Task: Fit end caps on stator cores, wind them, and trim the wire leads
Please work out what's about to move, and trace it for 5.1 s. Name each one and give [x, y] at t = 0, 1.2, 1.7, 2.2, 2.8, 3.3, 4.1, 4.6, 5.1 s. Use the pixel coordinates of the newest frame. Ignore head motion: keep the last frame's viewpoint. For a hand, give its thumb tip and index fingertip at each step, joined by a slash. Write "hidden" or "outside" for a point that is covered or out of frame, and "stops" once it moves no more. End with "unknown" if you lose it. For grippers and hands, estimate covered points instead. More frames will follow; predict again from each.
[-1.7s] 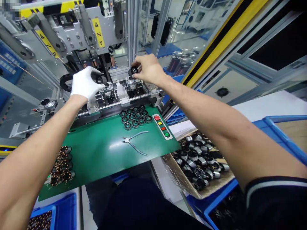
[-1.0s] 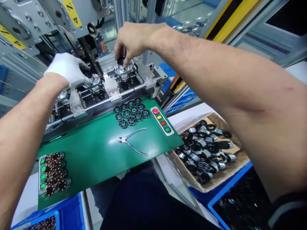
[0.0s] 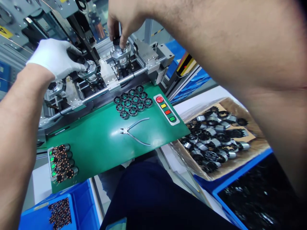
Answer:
stator core with black end caps: [82, 62] [80, 63] [85, 71] stops
stator core with black end caps: [118, 42] hidden [117, 55] stops
copper-wound stator: [72, 172] [72, 172] [72, 172] [72, 172] [72, 172] [72, 172] [72, 172] [87, 185] [109, 203]
left hand: [86, 69]/[76, 57] [85, 74]/[81, 56] [82, 78]/[63, 52] unknown

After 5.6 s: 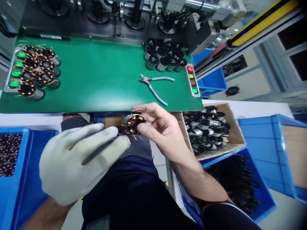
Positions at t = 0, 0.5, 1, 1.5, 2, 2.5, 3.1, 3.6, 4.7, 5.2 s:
copper-wound stator: [134, 124] [137, 125] [131, 131] [127, 137] [118, 140] [112, 137] [114, 139] [116, 145] [131, 151] [131, 155]
left hand: [110, 152]/[116, 143] [121, 138]/[122, 138] [122, 133]/[119, 137] [118, 133]/[117, 137] [127, 142]/[119, 117] [124, 138]/[113, 127] [126, 138]/[119, 134] [126, 141]/[124, 138] [135, 155]/[137, 148] [132, 151]/[136, 148]
right hand: [134, 128]/[134, 111] [136, 131]/[135, 113] [133, 136]/[130, 118] [130, 146]/[127, 124] [117, 148]/[116, 122] [129, 134]/[132, 128] [118, 144]/[119, 129] [122, 146]/[125, 144] [137, 147]/[145, 154] [139, 155]/[148, 159]

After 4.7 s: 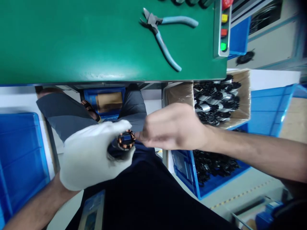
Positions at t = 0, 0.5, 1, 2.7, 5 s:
copper-wound stator: [125, 141] [122, 148] [119, 145] [83, 13] [83, 13]
copper-wound stator: hidden hidden hidden [115, 105] [91, 124]
left hand: [130, 143]/[132, 133] [126, 138]/[131, 134] [125, 138]/[128, 129] [96, 132]/[101, 130] [114, 115]/[83, 104]
right hand: [133, 138]/[144, 142] [136, 147]/[148, 148] [139, 142]/[148, 144] [113, 105]/[104, 95] [116, 122]/[122, 112]

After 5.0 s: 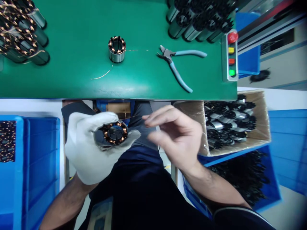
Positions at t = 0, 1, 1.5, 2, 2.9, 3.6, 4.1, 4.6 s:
copper-wound stator: [115, 134] [124, 148] [135, 146] [137, 149] [136, 142] [126, 62] [129, 61] [129, 61]
copper-wound stator: [35, 54] [35, 54] [35, 54] [35, 54] [35, 54] [35, 54] [65, 79] [134, 129]
left hand: [135, 128]/[111, 117] [127, 132]/[129, 129] [137, 147]/[141, 138] [140, 149]/[145, 139] [136, 145]/[142, 144] [121, 76]/[113, 58] [73, 84]/[59, 72] unknown
right hand: [140, 134]/[146, 127] [128, 143]/[132, 140] [141, 147]/[149, 145] [146, 159]/[154, 159] [158, 150]/[155, 151] [148, 137]/[140, 133] [137, 136]/[131, 120] [135, 134]/[125, 116]

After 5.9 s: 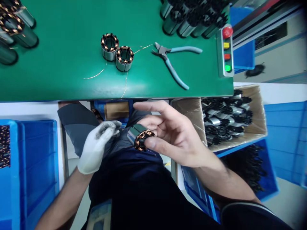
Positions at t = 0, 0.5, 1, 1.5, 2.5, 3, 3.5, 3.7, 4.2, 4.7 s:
copper-wound stator: [141, 138] [140, 142] [128, 149] [120, 139] [122, 150] [134, 142] [136, 151] [133, 142] [133, 151] [131, 150]
left hand: [114, 126]/[115, 128] [119, 140]/[109, 126] [134, 147]/[131, 127] [129, 137]/[116, 122] [127, 136]/[127, 131] [140, 144]/[140, 135] [142, 146]/[144, 138] [137, 145]/[139, 132] [136, 148]/[145, 140] [132, 143]/[137, 138]
right hand: [139, 146]/[131, 107] [138, 147]/[129, 108] [137, 137]/[139, 135] [130, 146]/[132, 141] [126, 143]/[130, 142] [141, 147]/[148, 147] [146, 153]/[150, 156] [141, 159]/[162, 155] [142, 155]/[155, 156] [148, 152]/[164, 149]

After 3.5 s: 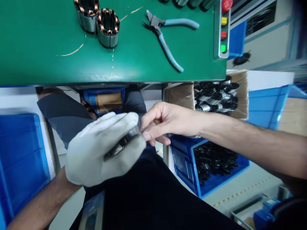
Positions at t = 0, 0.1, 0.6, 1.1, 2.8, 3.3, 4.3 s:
copper-wound stator: [126, 141] [123, 132] [123, 141] [121, 140] [82, 37] stops
copper-wound stator: hidden hidden hidden hidden [114, 111] [124, 114] [125, 126]
left hand: [133, 135]/[135, 127] [128, 135]/[130, 121] [127, 138]/[137, 129] [123, 134]/[128, 127] unknown
right hand: [136, 142]/[142, 145] [131, 149]/[154, 144] [132, 145]/[147, 145] [139, 141]/[156, 137] [113, 126]/[113, 97] [124, 125]/[124, 95] [129, 134]/[122, 103]

